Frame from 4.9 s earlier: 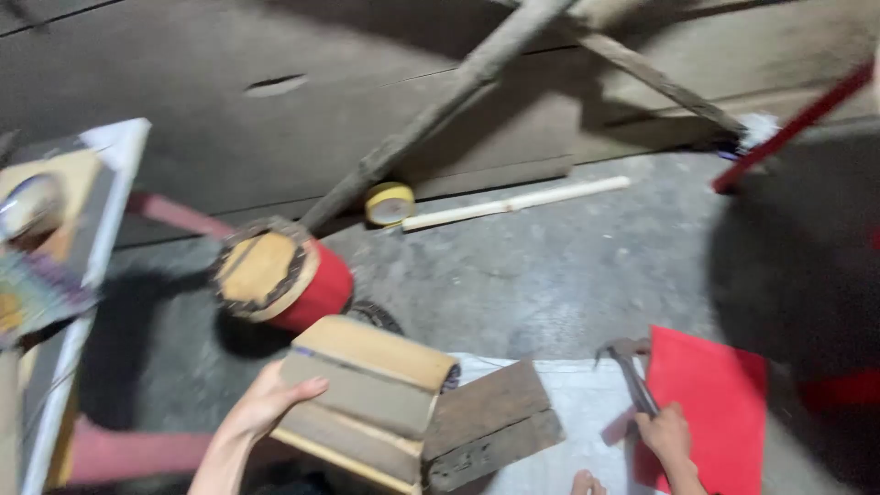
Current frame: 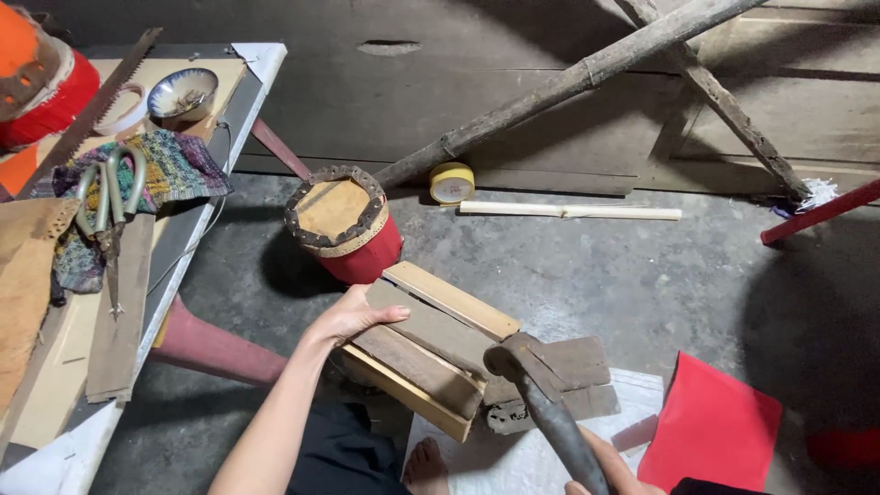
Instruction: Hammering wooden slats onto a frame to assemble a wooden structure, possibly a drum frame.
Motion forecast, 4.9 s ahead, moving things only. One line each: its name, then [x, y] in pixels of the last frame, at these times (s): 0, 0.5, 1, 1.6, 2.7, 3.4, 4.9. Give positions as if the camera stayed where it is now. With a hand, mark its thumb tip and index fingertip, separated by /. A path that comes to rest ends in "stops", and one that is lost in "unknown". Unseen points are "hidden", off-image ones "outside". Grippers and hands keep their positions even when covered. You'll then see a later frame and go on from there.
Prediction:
slatted wooden drum frame: [426, 344] [427, 344] [428, 345] [430, 346] [429, 347] [429, 347] [390, 377]
claw hammer: hidden [557, 416] [563, 421] [658, 394] [659, 421] stops
left hand: [408, 312]/[402, 280] [408, 315]/[404, 286] [409, 315]/[406, 282] [409, 314]/[408, 295] [409, 316]/[410, 290] [407, 315]/[408, 289] [300, 327]/[331, 324]

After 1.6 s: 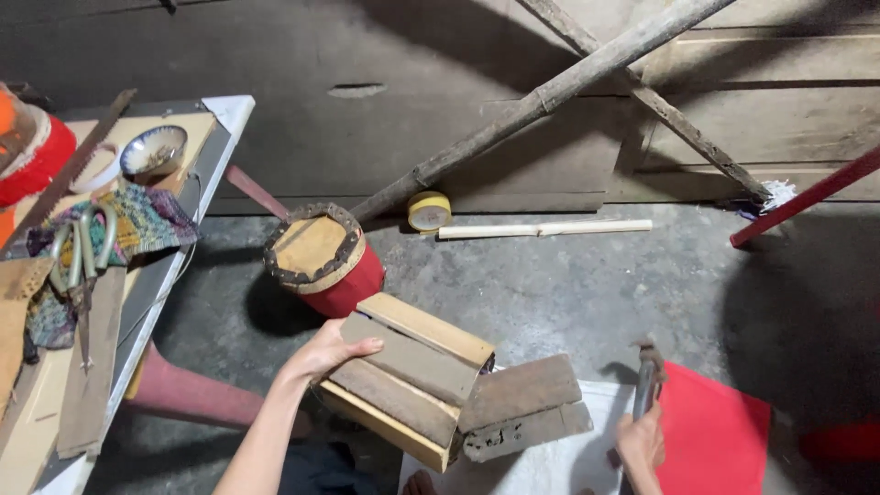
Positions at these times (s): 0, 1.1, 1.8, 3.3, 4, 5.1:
slatted wooden drum frame: [406, 374] [404, 375] [403, 375] [359, 408] [376, 401] [381, 394]
claw hammer: [643, 406] [631, 433] stops
left hand: [381, 344]/[383, 325] [380, 346]/[383, 320] [378, 345]/[382, 319] [269, 365]/[304, 360] [309, 367]/[334, 367] [322, 364]/[343, 360]
right hand: [630, 416]/[657, 399] [461, 443]/[460, 387] [482, 429]/[494, 378] [416, 421]/[400, 391] [431, 441]/[418, 396] [498, 418]/[477, 396]

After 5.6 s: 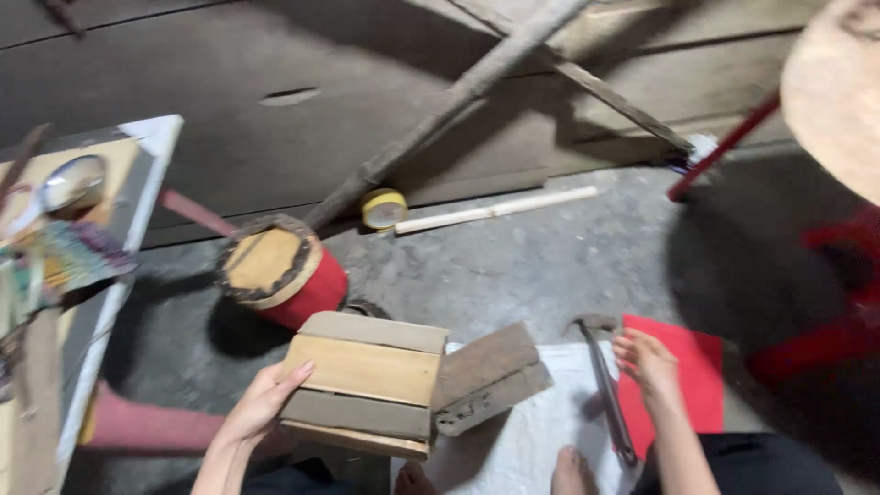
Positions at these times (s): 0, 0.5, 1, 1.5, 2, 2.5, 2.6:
claw hammer: [605, 382] [604, 363] [602, 354] [606, 304] [515, 366] [487, 355] [491, 354]
left hand: [312, 366]/[330, 362] [325, 364]/[335, 359] [334, 369]/[337, 360] [333, 366]/[337, 357] [332, 366]/[337, 356] [330, 379]/[332, 368] [328, 385]/[329, 372]
right hand: [630, 340]/[624, 333] [613, 388]/[623, 386] [601, 390]/[627, 382] [605, 331]/[613, 336] [506, 398]/[512, 374] [495, 389]/[501, 373] [495, 387]/[501, 375]

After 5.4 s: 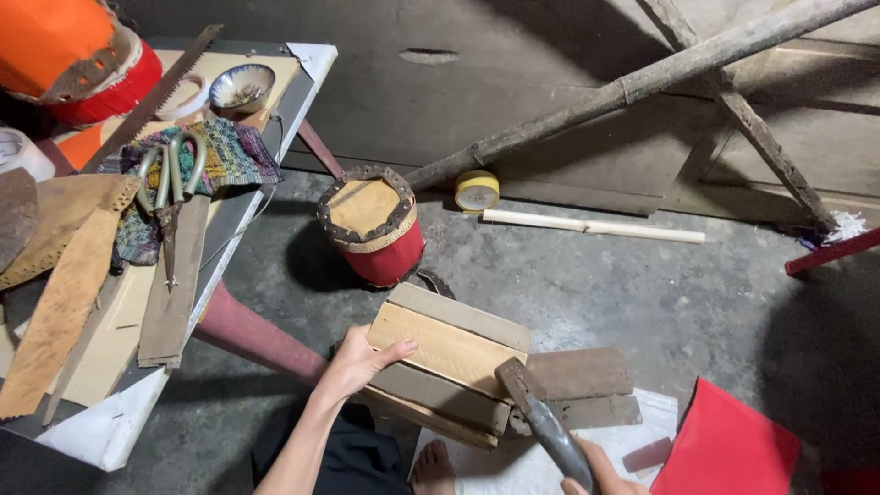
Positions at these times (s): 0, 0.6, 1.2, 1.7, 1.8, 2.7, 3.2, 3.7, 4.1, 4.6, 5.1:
claw hammer: hidden hidden [612, 440] [609, 440] [608, 441] [566, 447] [564, 433] [563, 427] [562, 428] [586, 396] [616, 386]
left hand: [415, 344]/[413, 334] [414, 337]/[413, 331] [383, 352]/[405, 334] [387, 332]/[403, 322] [389, 324]/[405, 318] [415, 336]/[420, 311] [416, 334]/[418, 306] [417, 337]/[420, 308] [414, 333]/[417, 307] stops

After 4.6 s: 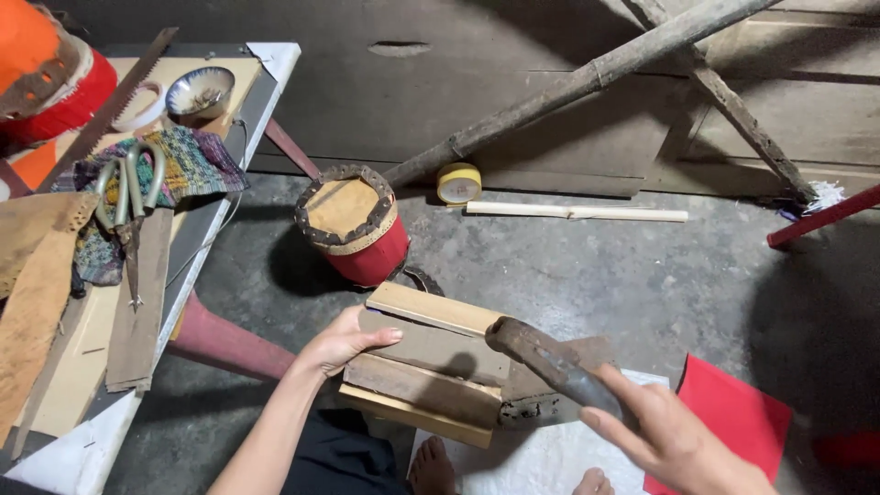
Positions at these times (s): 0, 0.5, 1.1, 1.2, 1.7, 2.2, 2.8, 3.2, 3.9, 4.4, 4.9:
claw hammer: [577, 384] [608, 370] [605, 350] [607, 343] [588, 317] [580, 318] [577, 318] [581, 318] [592, 316] [582, 384] [576, 394]
right hand: [586, 418]/[586, 391] [623, 418]/[626, 360] [612, 373]/[619, 364] [608, 369]/[613, 353] [595, 352]/[597, 338] [587, 353]/[598, 348] [578, 350]/[589, 342] [580, 353]/[592, 344] [596, 350]/[592, 317] [601, 415]/[592, 385] [597, 420]/[597, 393]

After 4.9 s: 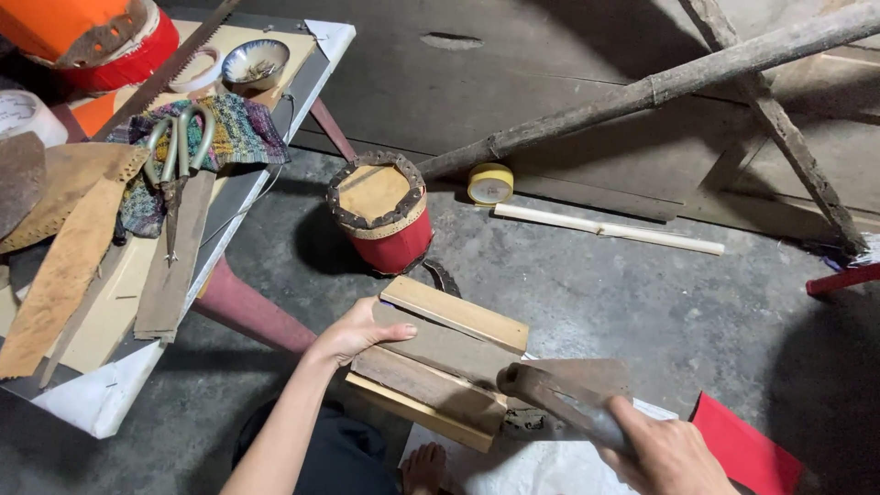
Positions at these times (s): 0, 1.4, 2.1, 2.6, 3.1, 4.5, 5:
claw hammer: [584, 417] [601, 409] [624, 415] [603, 418] [566, 414] [635, 386] [695, 415]
left hand: [416, 330]/[417, 300] [419, 332]/[422, 302] [419, 330]/[419, 301] [418, 327]/[419, 302] [418, 327]/[419, 304] [403, 292]/[413, 305] [398, 294]/[405, 301]
right hand: [602, 446]/[606, 418] [610, 449]/[622, 424] [622, 443]/[639, 420] [604, 447]/[609, 415] [574, 448]/[590, 427] [634, 386]/[643, 377] [617, 371]/[610, 336]

